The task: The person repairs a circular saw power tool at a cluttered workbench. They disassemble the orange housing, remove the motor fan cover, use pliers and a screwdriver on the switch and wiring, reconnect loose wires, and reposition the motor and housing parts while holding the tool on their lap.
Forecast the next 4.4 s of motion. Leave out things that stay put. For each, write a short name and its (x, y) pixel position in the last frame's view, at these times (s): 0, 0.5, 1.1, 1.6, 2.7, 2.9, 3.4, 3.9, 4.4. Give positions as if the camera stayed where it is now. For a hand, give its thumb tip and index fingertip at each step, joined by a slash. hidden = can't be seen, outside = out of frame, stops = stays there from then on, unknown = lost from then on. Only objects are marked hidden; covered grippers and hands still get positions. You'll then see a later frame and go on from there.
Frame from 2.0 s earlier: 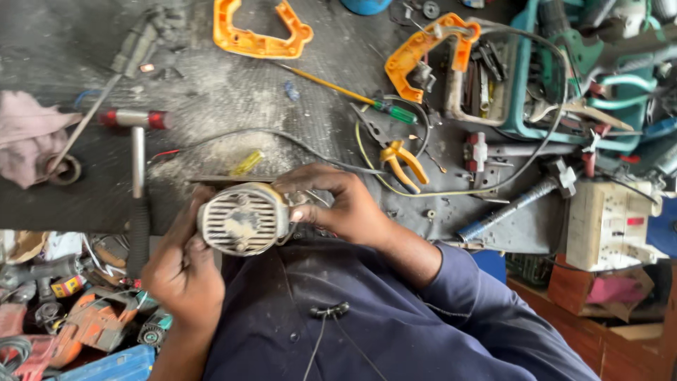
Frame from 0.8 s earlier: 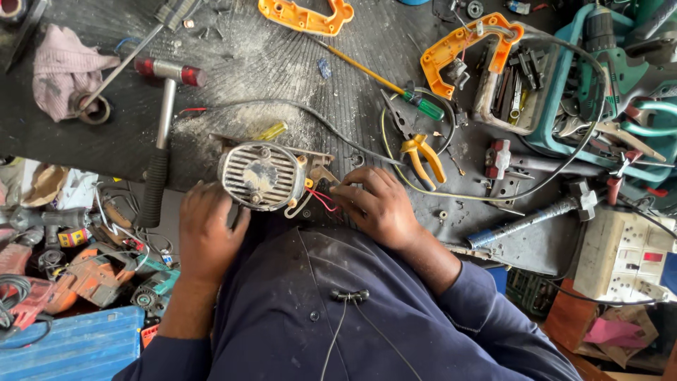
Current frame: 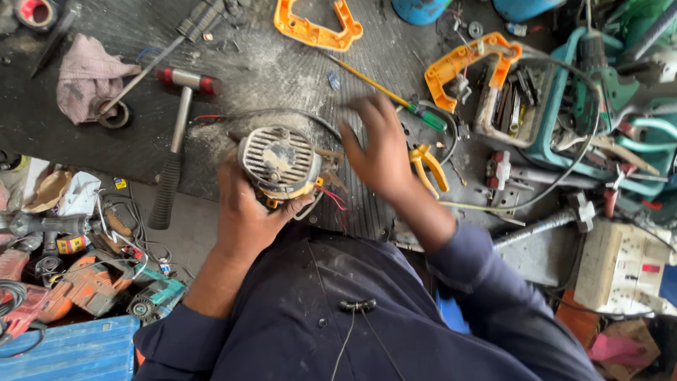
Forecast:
circular saw body with motor: (279, 165) (269, 180) (278, 176) stops
orange handle half with switch and cord: (459, 58) (459, 58) (461, 65) (654, 124) (311, 231) stops
left hand: (312, 198)/(253, 148) (301, 211)/(263, 160) (236, 206)/(215, 168) (243, 218)/(220, 200) (276, 240)/(287, 231) (272, 230)/(284, 221) (266, 222)/(266, 221) (262, 209)/(266, 211) (263, 206)/(262, 207)
right hand: (344, 126)/(347, 106) (332, 125)/(333, 86) (471, 72)/(503, 31) (609, 131)/(622, 109) (362, 191)/(353, 170) (350, 183)/(340, 175) (335, 186)/(337, 183) (338, 179)/(340, 181) (334, 182)/(333, 188)

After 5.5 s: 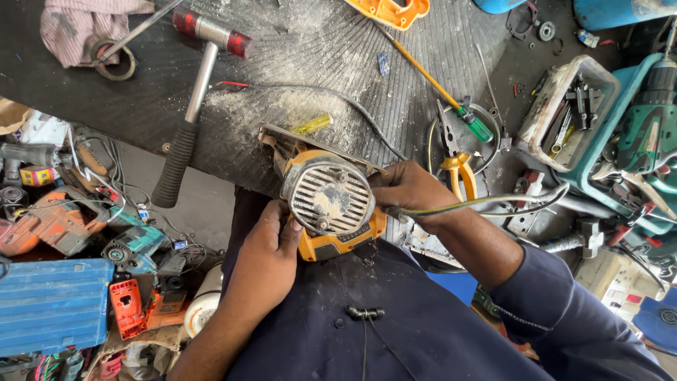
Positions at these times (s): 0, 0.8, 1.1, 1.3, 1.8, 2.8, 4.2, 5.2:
orange handle half with switch and cord: (341, 241) (344, 248) (345, 244) (345, 246) (344, 245) (341, 249) (286, 252) (343, 282)
left hand: (298, 218)/(295, 209) (304, 240)/(303, 222) (306, 241)/(305, 220) (305, 238)/(306, 218) (299, 228)/(303, 223) (296, 237)/(300, 232) (269, 244)/(282, 236) (212, 279)/(229, 268)
right hand: (367, 199)/(361, 198) (374, 213)/(363, 204) (376, 212)/(366, 202) (377, 208)/(367, 200) (373, 200)/(368, 197) (377, 218)/(369, 207) (292, 295)/(306, 259) (355, 299)/(363, 251)

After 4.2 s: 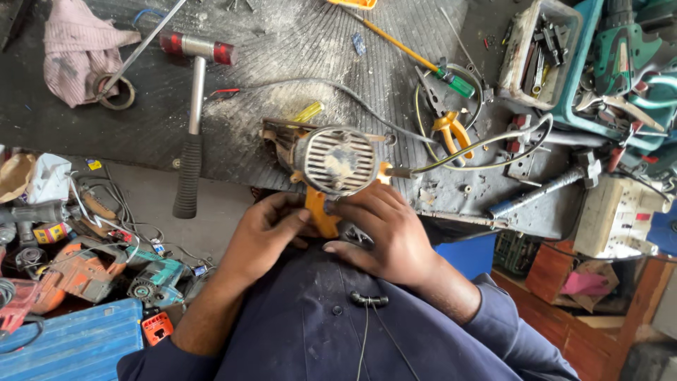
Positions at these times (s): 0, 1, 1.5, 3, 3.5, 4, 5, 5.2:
circular saw body with motor: (333, 160) (333, 160) (333, 160) (326, 174) (328, 167) (321, 164) (315, 164) (321, 157)
orange handle half with switch and cord: (322, 215) (384, 224) (379, 225) (379, 183) (313, 216) (310, 220) (323, 224) (343, 218)
red-tipped mallet: (196, 114) (196, 114) (196, 114) (196, 114) (196, 114) (144, 133) (235, 241) (211, 253)
left hand: (304, 213)/(312, 207) (262, 251)/(274, 240) (258, 247)/(270, 238) (303, 203)/(299, 203) (284, 189)/(273, 192) (162, 199)/(151, 192) (205, 267)/(188, 250) (200, 267)/(189, 247)
right hand: (336, 248)/(343, 211) (395, 236)/(391, 196) (383, 237)/(388, 202) (315, 222)/(314, 203) (306, 226)/(319, 206) (312, 231)/(317, 211) (318, 230)/(324, 205) (346, 228)/(378, 197)

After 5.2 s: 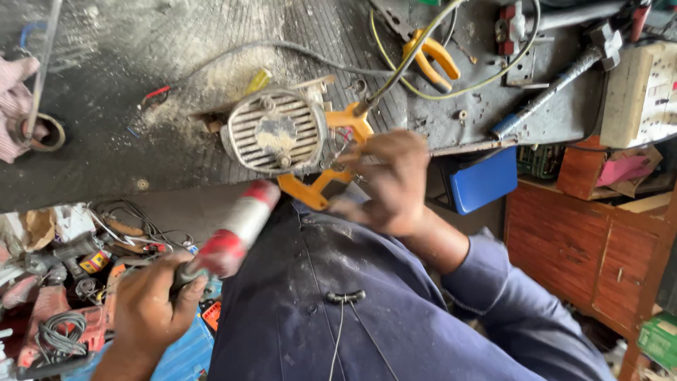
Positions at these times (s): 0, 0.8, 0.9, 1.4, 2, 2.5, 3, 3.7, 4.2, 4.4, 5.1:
circular saw body with motor: (275, 130) (275, 130) (275, 130) (276, 104) (233, 85) (350, 36) (315, 35) (305, 43) (318, 47) (315, 51) (328, 55)
orange handle half with switch and cord: (323, 188) (339, 160) (339, 160) (347, 181) (361, 141) (335, 151) (325, 147) (315, 155) (341, 149) (339, 149) (361, 147)
red-tipped mallet: (212, 254) (138, 99) stops
left hand: (203, 272)/(185, 256) (198, 163)/(167, 126) (238, 163)/(190, 112) (170, 125)/(144, 66) (255, 156)/(148, 26) (373, 119)/outside (250, 136)/(257, 107) (249, 154)/(251, 139) (300, 148)/(269, 119) (304, 149)/(282, 131) (361, 167)/(363, 142)
right hand: (329, 198)/(352, 155) (375, 126)/(423, 83) (358, 173)/(403, 129) (276, 68)/outside (339, 107)/(322, 86) (395, 79)/(370, 96) (362, 78)/(346, 92) (352, 94)/(338, 94) (366, 89)/(348, 90) (369, 100)/(352, 92) (382, 157)/(376, 127)

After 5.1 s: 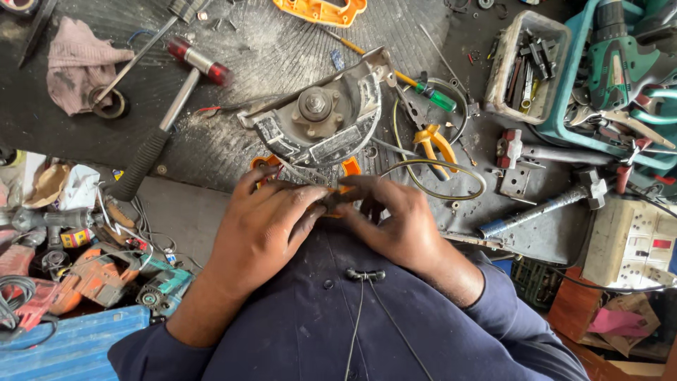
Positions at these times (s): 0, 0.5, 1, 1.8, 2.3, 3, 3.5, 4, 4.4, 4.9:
circular saw body with motor: (317, 114) (317, 114) (317, 114) (317, 114) (317, 114) (317, 114) (317, 114) (317, 114) (313, 114) (283, 106)
orange handle half with switch and cord: (328, 199) (303, 198) (301, 197) (305, 199) (306, 203) (303, 206) (305, 208) (305, 203) (305, 203) (281, 197)
left hand: (317, 213)/(323, 191) (240, 201)/(246, 180) (276, 217)/(226, 162) (264, 214)/(258, 191) (234, 191)/(228, 185) (222, 184)/(204, 191) (207, 181)/(207, 180) (258, 187)/(247, 175) (257, 191)/(251, 166) (218, 179)/(217, 158)
right hand: (339, 211)/(341, 185) (335, 206)/(336, 185) (326, 220)/(328, 195) (326, 229)/(327, 195) (362, 206)/(365, 199) (351, 202)/(344, 180) (349, 203)/(341, 176) (360, 196)/(384, 167) (344, 182)/(376, 149) (272, 169)/(298, 143)

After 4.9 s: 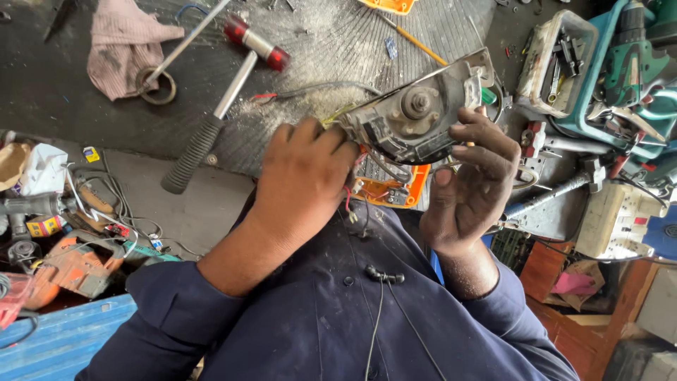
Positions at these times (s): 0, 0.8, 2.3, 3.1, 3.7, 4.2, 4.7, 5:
circular saw body with motor: (418, 110) (407, 117) (396, 78) (409, 117) (409, 117) (409, 117) (398, 117) (401, 115)
orange handle half with switch and cord: (387, 192) (365, 196) (370, 196) (370, 196) (370, 196) (370, 196) (370, 208) (379, 205)
left hand: (345, 177)/(349, 157) (322, 183)/(322, 165) (342, 164)/(329, 138) (316, 183)/(322, 164) (328, 256)/(334, 208) (285, 201)/(270, 208) (322, 141)/(317, 146) (340, 146)/(342, 142)
right hand: (442, 174)/(459, 150) (368, 198)/(378, 189) (392, 130)/(406, 76) (432, 189)/(448, 165) (411, 209)/(422, 195) (407, 213)/(408, 196) (416, 162)/(396, 158) (413, 162)/(396, 159)

